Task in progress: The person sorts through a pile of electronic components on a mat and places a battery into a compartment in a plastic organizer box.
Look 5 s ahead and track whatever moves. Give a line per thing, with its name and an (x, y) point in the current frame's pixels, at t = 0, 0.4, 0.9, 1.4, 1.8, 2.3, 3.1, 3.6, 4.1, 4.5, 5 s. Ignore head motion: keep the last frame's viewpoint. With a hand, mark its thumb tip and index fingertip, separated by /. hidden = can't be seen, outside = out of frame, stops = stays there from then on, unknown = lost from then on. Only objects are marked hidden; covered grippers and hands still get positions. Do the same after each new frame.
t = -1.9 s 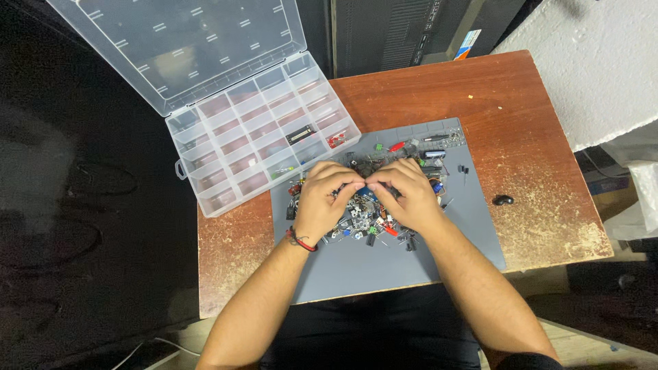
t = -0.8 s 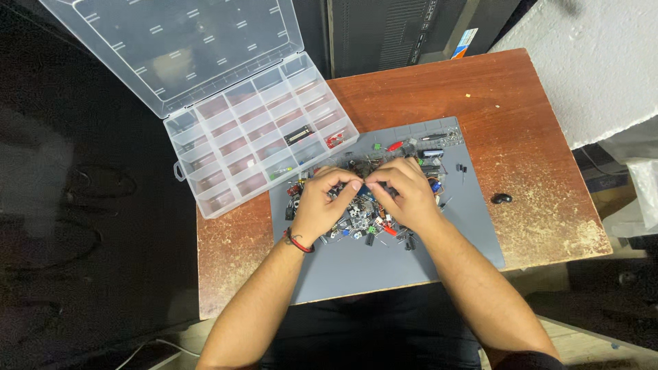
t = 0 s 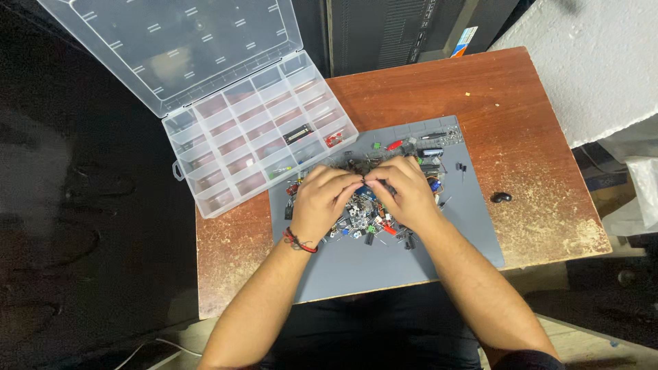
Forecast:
small blue LED: (364, 180) (364, 182) (347, 177) (330, 165) (318, 156) (305, 147) hidden hidden hidden hidden hidden
left hand: (358, 182)/(362, 176) (359, 182)/(361, 174) (345, 177)/(345, 174) (243, 182)/(244, 180) (255, 175)/(258, 171) (298, 150)/(301, 146) (341, 211)/(327, 202) (345, 214)/(341, 207) (347, 207)/(344, 200) (349, 212)/(333, 216) (342, 201)/(327, 208)
right hand: (370, 181)/(366, 177) (369, 181)/(366, 177) (367, 183)/(369, 170) (391, 165)/(391, 160) (396, 162)/(396, 158) (398, 161)/(398, 157) (402, 159)/(402, 155) (401, 159)/(401, 153) (379, 170)/(379, 164) (364, 175)/(362, 164) (387, 168)/(394, 158)

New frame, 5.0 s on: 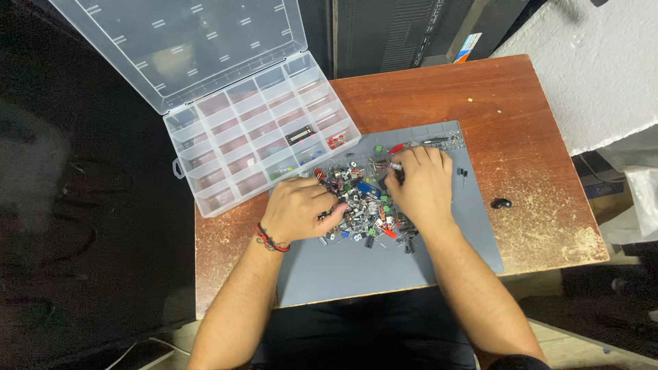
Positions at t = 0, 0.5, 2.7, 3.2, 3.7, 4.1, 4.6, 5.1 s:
black wireless earbud: hidden hidden hidden hidden hidden (508, 175) (497, 179) (488, 184)
left hand: (345, 203)/(330, 209) (344, 203)/(329, 209) (334, 187)/(332, 189) (334, 187)/(332, 188) stops
right hand: (390, 171)/(397, 161) (373, 167)/(376, 156) unknown

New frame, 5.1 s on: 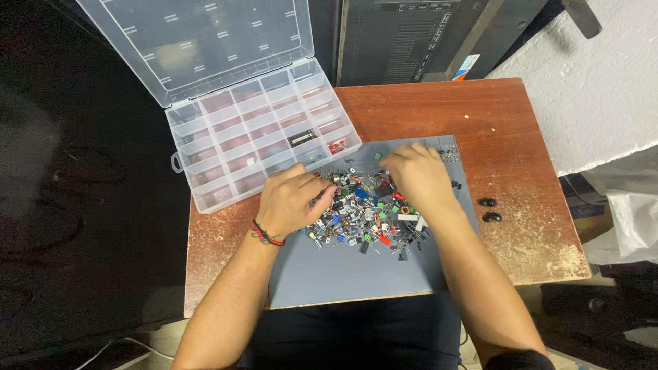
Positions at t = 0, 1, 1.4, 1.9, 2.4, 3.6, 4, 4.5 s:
left hand: (332, 187)/(328, 189) (326, 178)/(325, 173) (336, 182)/(340, 177) stops
right hand: (390, 166)/(387, 164) (366, 161)/(366, 157) (346, 182)/(351, 174) (346, 182)/(349, 181) stops

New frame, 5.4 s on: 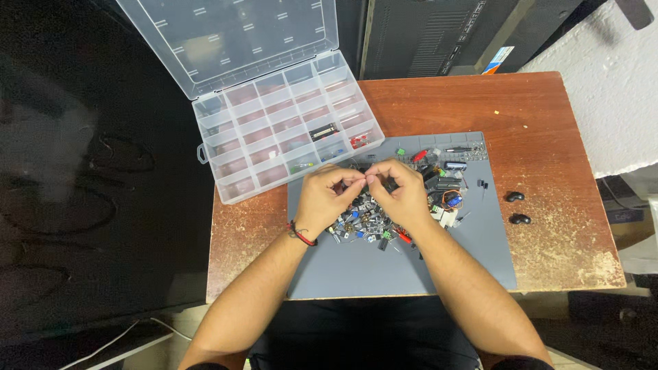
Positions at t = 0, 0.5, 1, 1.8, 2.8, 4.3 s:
small yellow-green LED: (366, 177) (367, 177) (364, 173) (364, 175) (364, 174) (316, 153)
left hand: (365, 180)/(364, 177) (364, 179)/(365, 177) (362, 177)/(363, 169) (362, 178)/(363, 175) (360, 178)/(366, 173) (222, 167)/(224, 150)
right hand: (370, 176)/(368, 174) (372, 175)/(369, 176) (370, 174)/(368, 173) (367, 174)/(365, 172) (370, 171)/(365, 166) (324, 155)/(318, 152)

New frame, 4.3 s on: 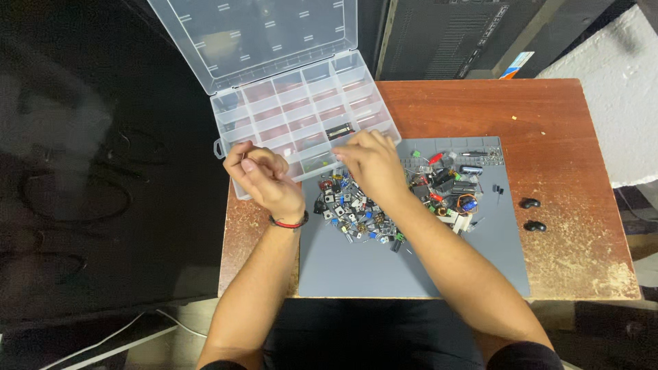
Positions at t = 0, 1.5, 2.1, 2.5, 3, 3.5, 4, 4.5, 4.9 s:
small red LED: hidden hidden hidden hidden hidden hidden (389, 182) (391, 179) (414, 161)
left hand: (243, 163)/(246, 145) (368, 198)/(363, 203) (374, 198)/(366, 203) (383, 195)/(369, 202) (387, 186)/(381, 184) (377, 180)/(382, 173) (378, 189)/(384, 179) (380, 187)/(385, 179) (367, 188)/(378, 178)
right hand: (341, 155)/(336, 151) (418, 177)/(419, 175) (407, 178)/(409, 173) (406, 178)/(410, 177) (412, 182)/(411, 174) (403, 190)/(401, 185) (398, 193)/(395, 185) (398, 187)/(393, 181) (410, 169)/(412, 155)

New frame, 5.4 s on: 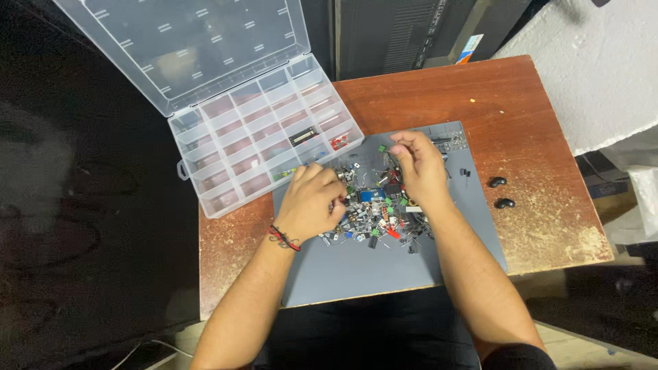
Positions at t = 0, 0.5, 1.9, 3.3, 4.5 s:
small red LED: (395, 144) (376, 153) (355, 177) hidden hidden
left hand: (338, 198)/(338, 199) (335, 182)/(342, 163) (349, 182)/(349, 175) (323, 172)/(326, 161) (346, 197)/(341, 198)
right hand: (393, 145)/(392, 137) (375, 160)/(374, 145) (358, 180)/(356, 171) (460, 136)/(443, 143) (442, 138)/(436, 137)

